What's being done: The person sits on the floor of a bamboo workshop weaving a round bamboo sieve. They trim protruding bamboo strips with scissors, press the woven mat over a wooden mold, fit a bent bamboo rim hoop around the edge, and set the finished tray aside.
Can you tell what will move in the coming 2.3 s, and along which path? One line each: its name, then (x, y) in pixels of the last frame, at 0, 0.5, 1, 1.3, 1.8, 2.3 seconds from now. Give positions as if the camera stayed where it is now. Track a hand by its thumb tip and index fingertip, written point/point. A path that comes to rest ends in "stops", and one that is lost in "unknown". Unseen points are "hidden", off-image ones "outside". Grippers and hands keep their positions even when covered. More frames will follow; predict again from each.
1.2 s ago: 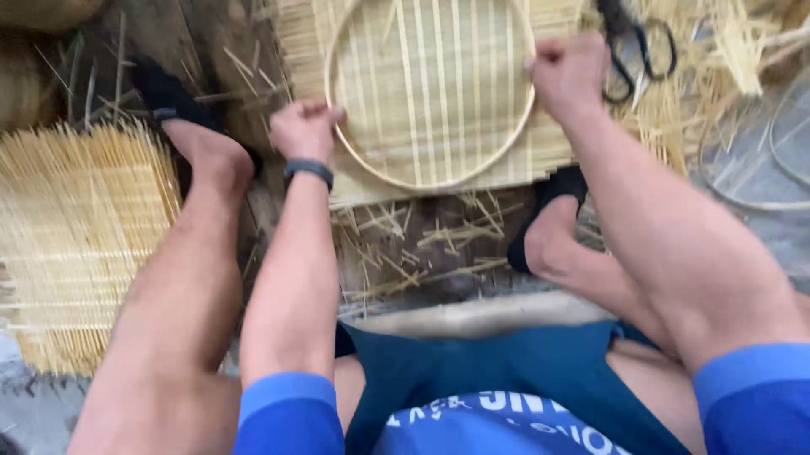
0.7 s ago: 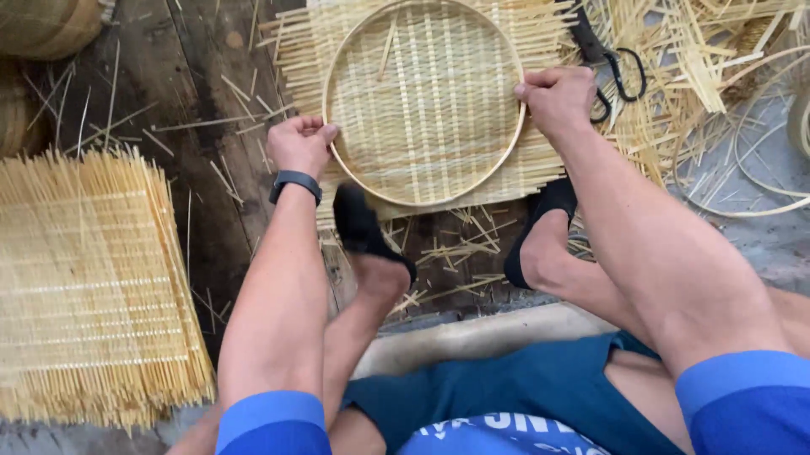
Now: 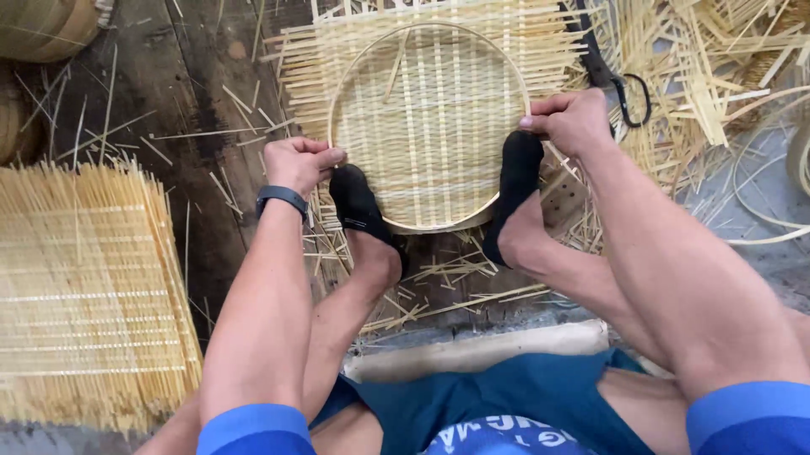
round bamboo rim hoop: (429, 125) (464, 103) (443, 121) (445, 112) (442, 139) (444, 112)
woven bamboo mat: (428, 114) (461, 97) (443, 116) (445, 109) (441, 137) (439, 116)
left hand: (340, 148)/(327, 146) outside/(406, 2) (422, 12)/(416, 22) (423, 0)/(401, 37) (424, 17)/(404, 38) (354, 23)/(349, 55)
right hand: (525, 120)/(530, 112) (417, 211)/(415, 152) (450, 32)/(448, 30) (459, 8)/(458, 5) (501, 31)/(486, 53) (377, 13)/(404, 24)

